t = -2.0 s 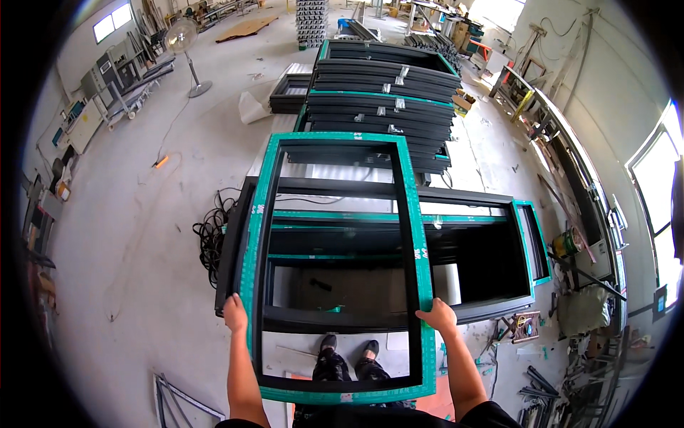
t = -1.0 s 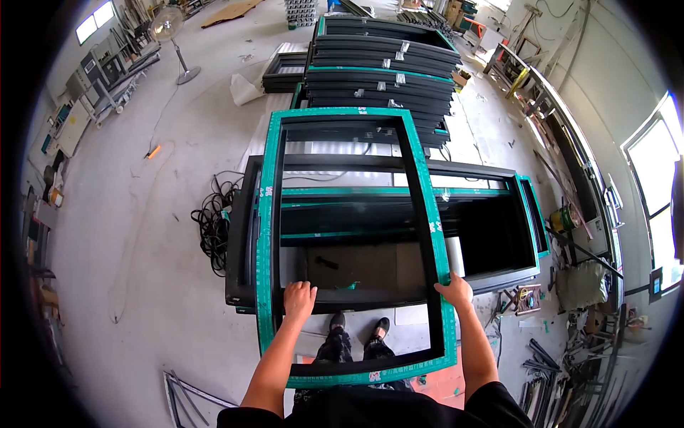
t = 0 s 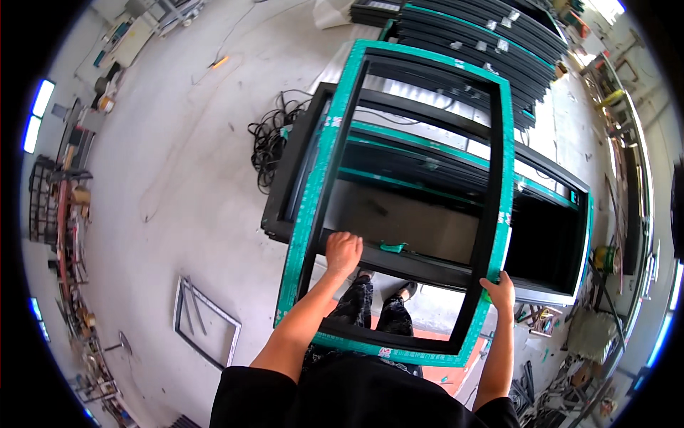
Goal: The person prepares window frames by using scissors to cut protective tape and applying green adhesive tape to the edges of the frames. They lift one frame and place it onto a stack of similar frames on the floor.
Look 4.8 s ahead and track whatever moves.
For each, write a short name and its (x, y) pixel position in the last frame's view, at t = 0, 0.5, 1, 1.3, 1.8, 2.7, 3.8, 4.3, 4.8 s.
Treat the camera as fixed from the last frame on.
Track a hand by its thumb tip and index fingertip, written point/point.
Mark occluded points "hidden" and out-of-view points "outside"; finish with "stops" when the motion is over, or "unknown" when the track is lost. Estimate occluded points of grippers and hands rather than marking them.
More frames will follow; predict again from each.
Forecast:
black window frame with green tape: (404, 203) (407, 196) (415, 201) (427, 230) (426, 213) stops
small green tape roll: (486, 296) (489, 298) (427, 357) (392, 382) (346, 408) hidden hidden hidden outside
left hand: (361, 240)/(355, 245) (361, 237)/(355, 244) (356, 237)/(348, 245) (353, 229)/(344, 232) (421, 373)/(425, 370) (402, 408)/(406, 405) (368, 413)/(383, 412) (373, 418)/(380, 413) outside
right hand: (483, 282)/(495, 279) (486, 282)/(497, 279) (477, 279)/(492, 277) (476, 301)/(482, 306) (359, 412)/(353, 407) (365, 422)/(363, 419) (355, 415)/(354, 415) outside outside

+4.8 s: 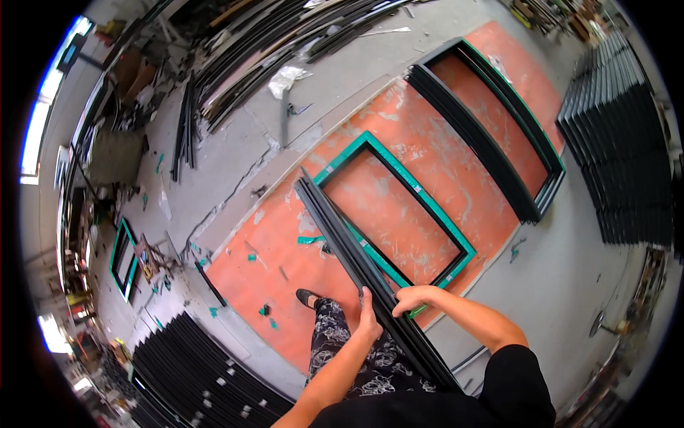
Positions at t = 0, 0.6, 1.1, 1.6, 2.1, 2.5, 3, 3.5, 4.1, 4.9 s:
black window frame with green tape: (374, 287) (301, 299) (150, 346) (120, 379) (143, 406) (153, 412) (165, 405) (164, 400) (168, 399) (165, 405)
small green tape roll: (417, 310) (484, 308) (301, 313) (154, 276) (174, 343) (157, 369) (175, 375) (174, 360) (156, 334) (153, 353)
left hand: (364, 291)/(383, 288) (274, 311)/(302, 301) (147, 364)/(150, 345) (112, 407)/(106, 387) outside/(148, 427) outside/(168, 427) outside/(200, 422) (177, 397)/(182, 399) (174, 381)/(173, 386) (175, 398)/(177, 403)
right hand: (395, 317)/(404, 311) (457, 309)/(462, 298) (248, 369)/(239, 342) (146, 295)/(153, 298) (163, 354)/(168, 353) (150, 377)/(150, 375) (167, 383)/(167, 380) (167, 370)/(174, 370) (148, 346)/(155, 345) (149, 365)/(154, 366)

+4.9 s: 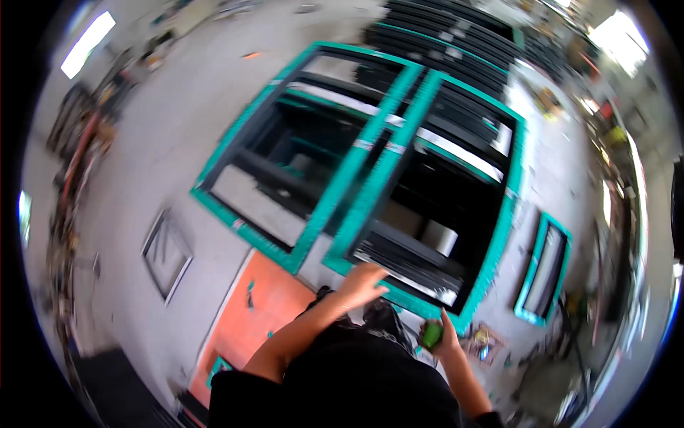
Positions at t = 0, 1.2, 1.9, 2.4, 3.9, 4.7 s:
yellow-handled scissors: (483, 335) (483, 335) (483, 335) (481, 331) (509, 251) (529, 258)
small green tape roll: (432, 335) (404, 362) (451, 345) (467, 345) hidden hidden
strip of teal protective tape: hidden hidden hidden hidden (489, 222) (498, 202)
left hand: (386, 290)/(385, 273) (307, 259)/(305, 243) (459, 207)/(460, 183) (469, 207)/(465, 181) (477, 259)/(482, 233) (503, 211)/(499, 211)
right hand: (445, 310)/(429, 322) (418, 353)/(415, 355) (453, 344)/(457, 346) (472, 330)/(470, 335) (500, 251)/(495, 257) (521, 263)/(518, 265)

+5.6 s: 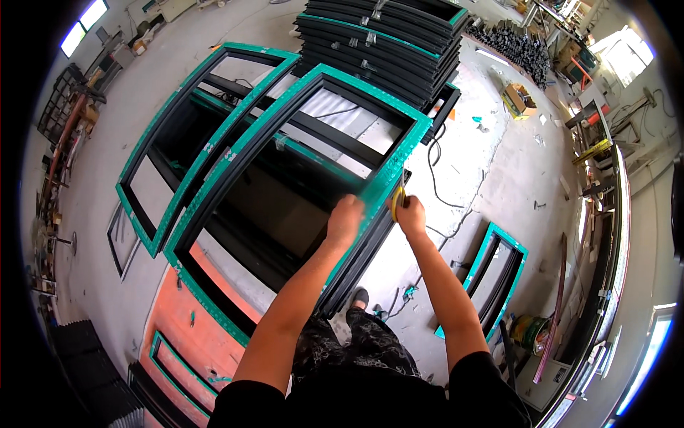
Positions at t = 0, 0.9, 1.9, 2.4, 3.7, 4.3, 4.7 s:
yellow-handled scissors: (399, 198) (389, 188) (403, 224) (392, 215) (357, 283) (349, 272) (354, 263)
strip of teal protective tape: (369, 198) (369, 200) (369, 204) (367, 204) (296, 261) (218, 296) (226, 305)
left hand: (362, 217)/(358, 212) (365, 214)/(358, 209) (362, 212)/(358, 212) (360, 208)/(355, 210) (294, 260)/(286, 261) (196, 291)/(210, 290) (233, 308)/(230, 317)
right hand: (386, 201)/(403, 205) (377, 187)/(392, 193) (403, 232)/(415, 219) (394, 220)/(402, 216) (360, 300)/(369, 283) (356, 280)/(361, 274) (356, 273)/(366, 272)

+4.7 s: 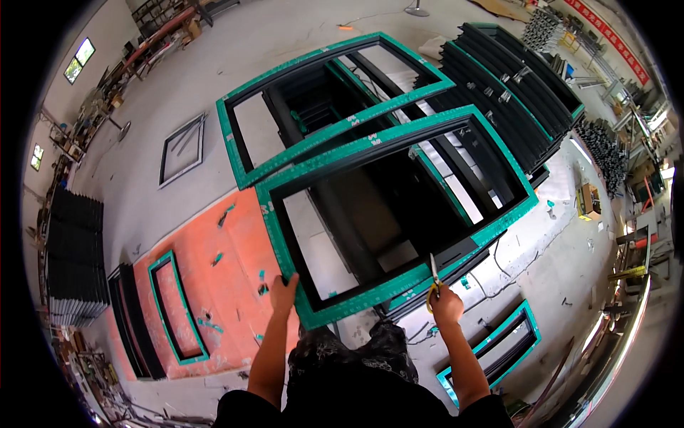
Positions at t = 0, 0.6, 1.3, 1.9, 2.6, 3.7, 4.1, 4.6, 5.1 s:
yellow-handled scissors: (435, 284) (342, 262) (277, 181) (283, 154) (288, 166) (282, 167) (277, 166) (256, 120) (249, 79)
strip of teal protective tape: (301, 272) (289, 283) (233, 223) (213, 130) hidden hidden hidden hidden (300, 68)
left hand: (297, 276)/(285, 282) (293, 277)/(295, 281) (238, 219)/(239, 223) (217, 128)/(214, 131) (303, 77)/(302, 68) stops
right hand: (432, 293)/(440, 295) (340, 271)/(347, 277) (274, 193)/(281, 188) (281, 161)/(287, 156) (283, 170)/(290, 167) (279, 171)/(286, 170) (274, 168)/(281, 167) (252, 126)/(259, 122) (247, 83)/(249, 82)

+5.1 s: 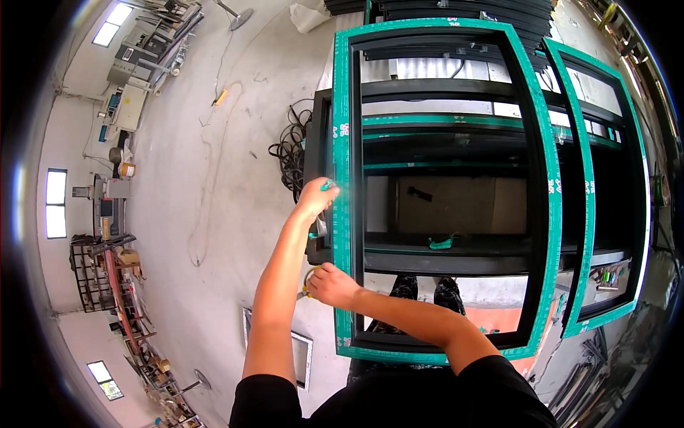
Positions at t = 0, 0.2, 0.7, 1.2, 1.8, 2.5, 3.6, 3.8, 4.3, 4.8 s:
yellow-handled scissors: (308, 285) (310, 277) (310, 276) hidden hidden hidden hidden hidden (403, 257) (385, 156)
left hand: (338, 191)/(335, 193) (337, 188)/(330, 191) (340, 193)/(336, 194) (337, 195)/(333, 192) (336, 193)/(331, 195) (339, 191)/(337, 199) (329, 156)/(334, 166) (328, 155)/(334, 162) (332, 150)/(342, 162) (330, 157)/(340, 169)
right hand: (317, 292)/(315, 287) (316, 284)/(314, 276) (316, 284)/(313, 274) (315, 284)/(315, 279) (316, 279)/(312, 278) (317, 281)/(315, 280) (314, 279)/(315, 275) (314, 279)/(313, 275) (414, 266)/(418, 260) (392, 167)/(397, 150)

